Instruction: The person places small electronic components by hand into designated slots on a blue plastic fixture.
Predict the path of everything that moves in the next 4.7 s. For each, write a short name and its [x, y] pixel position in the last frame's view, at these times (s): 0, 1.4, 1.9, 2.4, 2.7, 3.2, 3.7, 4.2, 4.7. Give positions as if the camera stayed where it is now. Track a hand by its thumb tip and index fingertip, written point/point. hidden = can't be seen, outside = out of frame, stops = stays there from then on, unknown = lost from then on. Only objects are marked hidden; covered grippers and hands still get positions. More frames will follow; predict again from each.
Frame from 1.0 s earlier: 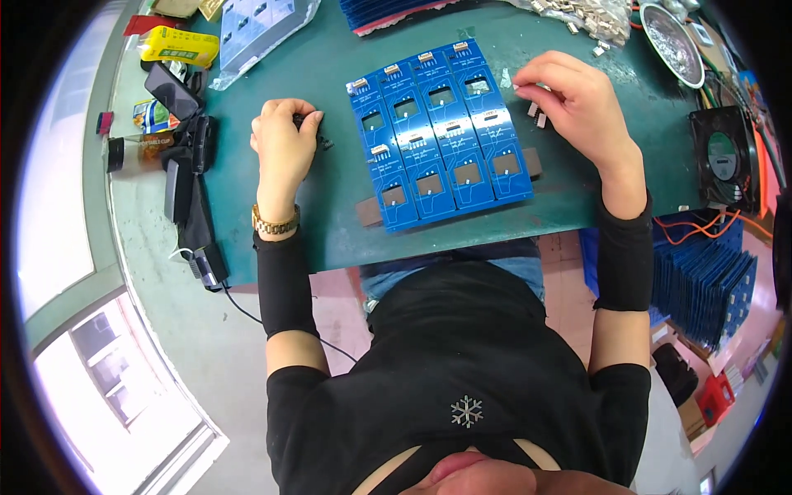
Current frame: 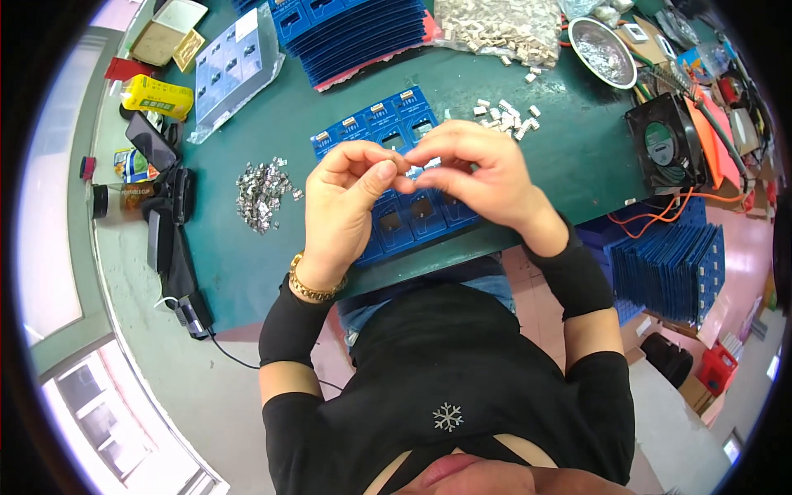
small white plastic connector: [407, 166] [384, 236] [434, 154] hidden hidden hidden [434, 152] stops
small metal pin component: [400, 170] [378, 240] [432, 160] hidden hidden hidden [432, 161] stops
left hand: [391, 167]/[391, 154] [390, 238]/[385, 235] [340, 241]/[338, 239] [349, 237]/[346, 234] [349, 236]/[346, 234] [351, 236]/[348, 232] [353, 239]/[350, 233] [356, 243]/[354, 237] [361, 245]/[362, 235]
right hand: [422, 177]/[414, 160] [396, 238]/[395, 234] [448, 134]/[444, 134] [444, 155]/[438, 153] [446, 154]/[440, 152] [448, 147]/[440, 149] [451, 161]/[433, 148] [508, 209]/[504, 190] [501, 201]/[500, 181]

